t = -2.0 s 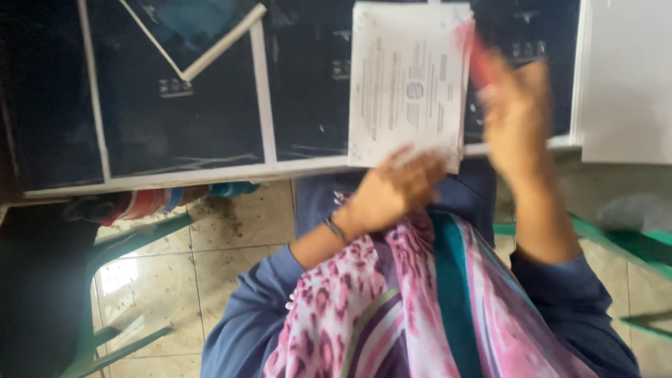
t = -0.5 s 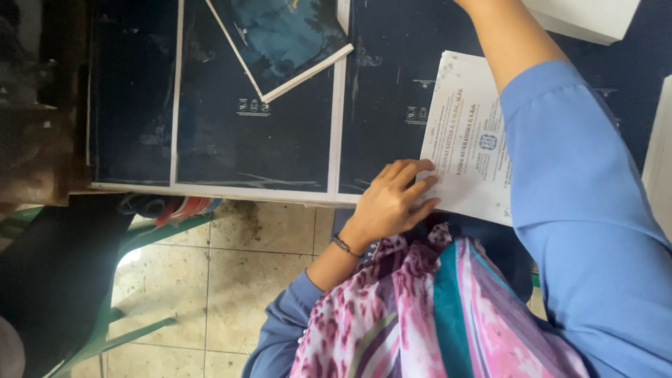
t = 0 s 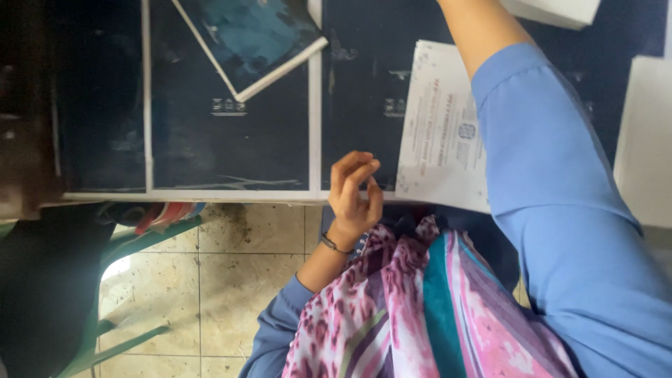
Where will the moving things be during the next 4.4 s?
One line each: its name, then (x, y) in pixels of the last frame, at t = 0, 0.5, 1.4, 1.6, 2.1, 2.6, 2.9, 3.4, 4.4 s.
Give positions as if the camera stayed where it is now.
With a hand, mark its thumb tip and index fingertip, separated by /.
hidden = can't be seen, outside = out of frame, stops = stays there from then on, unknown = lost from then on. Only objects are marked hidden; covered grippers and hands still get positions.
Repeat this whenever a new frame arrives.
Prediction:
red stick-shaped tool: hidden hidden outside outside outside outside (630, 140) (592, 134) (552, 119)
folded navy and white invitation card: hidden hidden (430, 103) (432, 112) (432, 112) (432, 112) (432, 112) (425, 125) (427, 120)
blank white insert sheet: (646, 142) (646, 142) (646, 142) (666, 129) (671, 134) (591, 134) (523, 135) (499, 132) (480, 126)
left hand: (369, 178)/(379, 163) (371, 178)/(357, 134) (336, 164)/(316, 125) (334, 158)/(315, 125) (334, 144)/(326, 129) (422, 156)/(426, 131) (438, 171)/(443, 148) (425, 177)/(427, 156) (380, 154)/(377, 135)

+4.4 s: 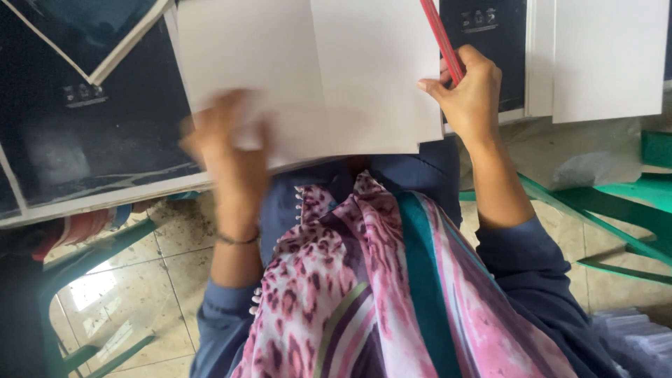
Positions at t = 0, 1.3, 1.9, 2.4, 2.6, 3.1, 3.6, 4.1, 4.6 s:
red stick-shaped tool: (443, 42) (344, 135) (364, 25) outside outside (324, 35) (456, 47) outside outside
folded navy and white invitation card: (310, 71) (346, 57) (306, 63) (292, 30) (292, 30) (292, 30) hidden hidden hidden
folded navy and white invitation card: (84, 26) (84, 26) (84, 26) (72, 2) outside (204, 93) (323, 38) (320, 36) (319, 49)
blank white insert sheet: (609, 55) (609, 55) (609, 55) (609, 55) (609, 55) (609, 55) (609, 55) (606, 15) (623, 20)
left hand: (268, 120)/(254, 100) (393, 168)/(405, 162) (332, 150)/(342, 127) (66, 48)/(57, 39) (6, 83)/outside (270, 103)/(282, 78) (210, 128)/(222, 103) (228, 133)/(224, 110) (221, 115)/(208, 100)
right hand: (418, 82)/(444, 74) (352, 112)/(326, 99) (377, 39)/(343, 33) outside (422, 10)/outside (331, 66)/(340, 61) (446, 93)/(470, 60) (612, 24)/(666, 28) (636, 24)/outside

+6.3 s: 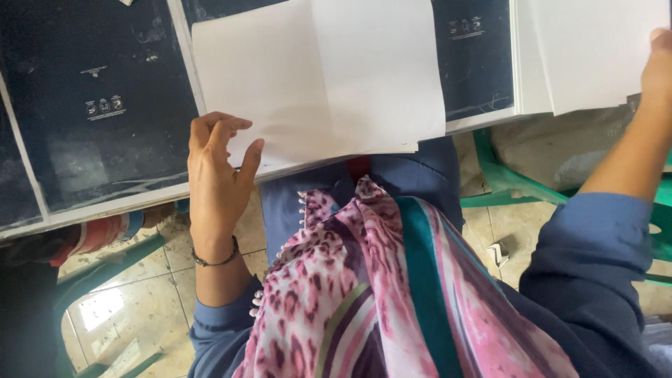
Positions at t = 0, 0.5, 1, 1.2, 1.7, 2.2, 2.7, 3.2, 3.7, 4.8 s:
red stick-shaped tool: hidden hidden hidden (534, 86) (485, 68) (480, 70) (466, 69) (436, 63) (452, 65) (391, 67)
folded navy and white invitation card: (320, 76) (320, 76) (320, 76) (320, 76) (317, 97) (318, 97) (317, 93) (315, 91) (316, 94) (356, 68)
blank white insert sheet: (601, 50) (604, 57) (513, 76) (411, 96) (374, 97) (375, 96) (377, 94) (374, 87) (382, 86) hidden
left hand: (257, 141)/(249, 129) (266, 147)/(256, 132) (318, 149)/(314, 125) (353, 145)/(347, 116) (334, 148)/(327, 127) (335, 150)/(329, 129) (330, 150)/(326, 126) (346, 168)/(352, 155) (289, 153)/(288, 129) (403, 172)/(400, 139)
right hand: (666, 27)/(650, 39) (628, 29)/(668, 25) unknown

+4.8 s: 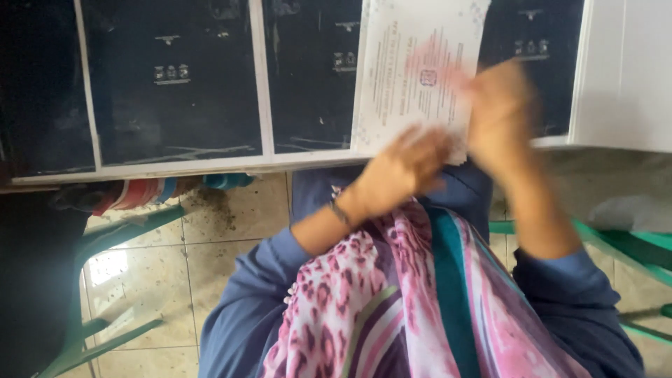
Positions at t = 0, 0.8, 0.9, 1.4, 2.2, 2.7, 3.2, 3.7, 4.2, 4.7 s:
red stick-shaped tool: (452, 78) (462, 4) (460, 5) (457, 84) (474, 48) (534, 81) outside outside (567, 83) (540, 81)
folded navy and white invitation card: hidden hidden hidden outside (211, 10) (410, 64) (379, 65) (375, 77) (375, 77) (371, 88)
blank white insert sheet: (635, 71) (635, 71) (635, 71) (635, 71) (635, 71) (635, 71) (661, 71) outside (450, 85) (435, 88)
left hand: (441, 182)/(446, 149) (246, 6)/outside outside outside (189, 0)/outside (301, 102)/(318, 97) (280, 137)/(286, 120) (295, 123)/(297, 104) (383, 130)/(383, 108) (378, 140)/(374, 114)
right hand: (488, 86)/(493, 65) (471, 23)/(457, 2) (473, 22)/outside (467, 95)/(459, 70) (438, 94)/(445, 56) (504, 111)/(536, 74) (669, 62)/outside outside (503, 94)/(526, 70) (486, 95)/(507, 73)

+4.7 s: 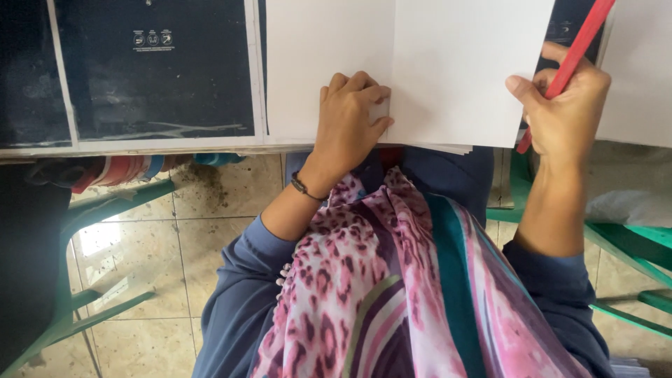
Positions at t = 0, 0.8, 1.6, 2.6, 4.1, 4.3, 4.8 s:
red stick-shaped tool: (569, 65) (525, 51) (518, 68) outside hidden (319, 73) (399, 55)
folded navy and white invitation card: (384, 63) (382, 56) (439, 54) (434, 50) (433, 22) stops
left hand: (388, 121)/(387, 93) (384, 121)/(388, 94) (395, 92)/(419, 73) (429, 168)/(460, 142) (322, 81)/(327, 60) (325, 85)/(331, 67) (363, 101)/(362, 93)
right hand: (508, 77)/(534, 54) (486, 84)/(515, 83) (496, 72)/(495, 84) outside outside (348, 90)/(357, 85) (386, 88)/(392, 97)

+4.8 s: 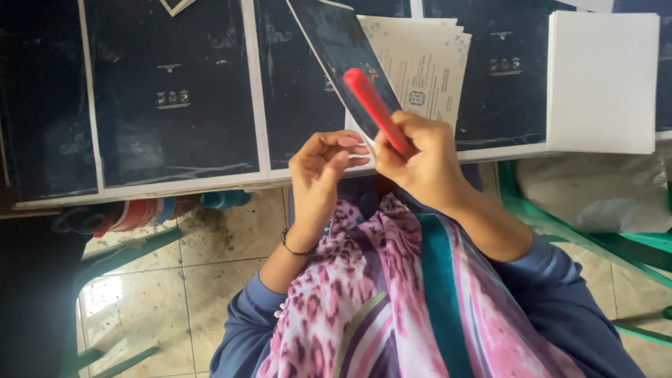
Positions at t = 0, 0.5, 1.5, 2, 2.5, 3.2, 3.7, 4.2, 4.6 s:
red stick-shaped tool: (380, 113) (531, 88) (548, 99) (556, 105) (525, 101) (493, 92) (495, 90) (473, 92) (477, 128)
folded navy and white invitation card: (344, 65) (384, 81) (367, 101) (367, 101) (364, 113) (359, 111) (365, 112) (403, 106) (404, 105)
blank white insert sheet: (605, 84) (605, 84) (612, 96) (457, 111) (440, 113) (422, 111) (429, 110) hidden hidden
left hand: (354, 151)/(353, 144) (279, 152)/(279, 144) (268, 145)/(271, 132) (384, 154)/(382, 129) (375, 162)/(370, 137) (370, 161)/(374, 139) (382, 221)/(392, 207) (380, 145)/(387, 142) (431, 167)/(431, 120)
right hand: (373, 139)/(378, 146) (499, 114)/(501, 122) (665, 93)/(665, 90) (502, 114)/(521, 94) (480, 115)/(493, 95) (462, 118)/(485, 114) (467, 124)/(490, 106) (455, 114)/(472, 119) (447, 167)/(473, 146)

